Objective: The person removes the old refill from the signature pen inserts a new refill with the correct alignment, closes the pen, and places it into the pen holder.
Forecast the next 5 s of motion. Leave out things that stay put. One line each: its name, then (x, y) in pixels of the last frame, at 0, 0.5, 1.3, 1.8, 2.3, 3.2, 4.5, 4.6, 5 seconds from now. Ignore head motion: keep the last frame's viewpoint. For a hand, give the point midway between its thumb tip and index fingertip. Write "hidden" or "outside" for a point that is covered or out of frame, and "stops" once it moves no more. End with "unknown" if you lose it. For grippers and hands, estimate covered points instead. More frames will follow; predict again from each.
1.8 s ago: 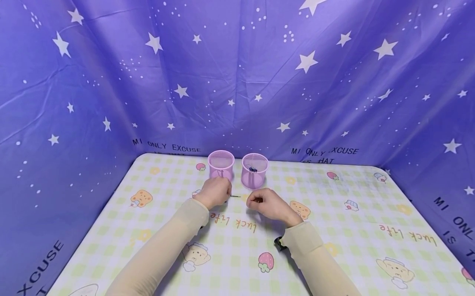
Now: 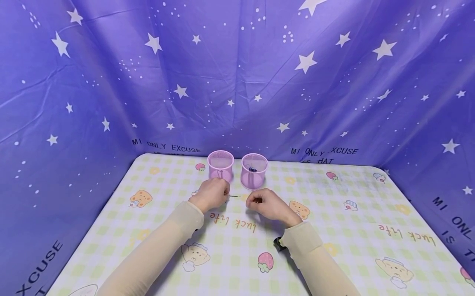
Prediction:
left hand: (232, 197) (232, 196) (233, 182) (233, 171) stops

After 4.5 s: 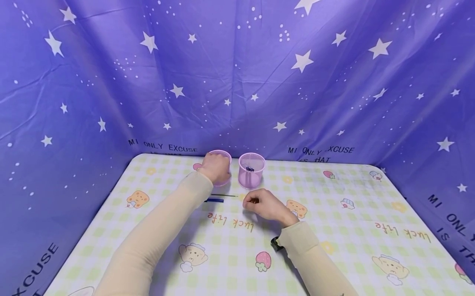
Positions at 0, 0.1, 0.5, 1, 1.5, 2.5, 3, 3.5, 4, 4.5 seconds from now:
left hand: (233, 171) (233, 171) (233, 171) (234, 172) (234, 171) (231, 166) (225, 166) (222, 165) stops

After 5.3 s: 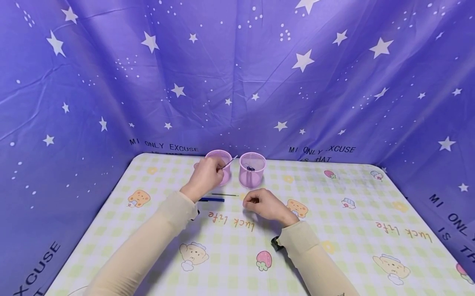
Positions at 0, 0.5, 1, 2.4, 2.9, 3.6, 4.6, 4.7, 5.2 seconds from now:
thin dark pen refill: (226, 165) (225, 173) (229, 175) (231, 186) (230, 188) (232, 190) stops
left hand: (228, 171) (229, 177) (235, 180) (237, 186) (237, 187) stops

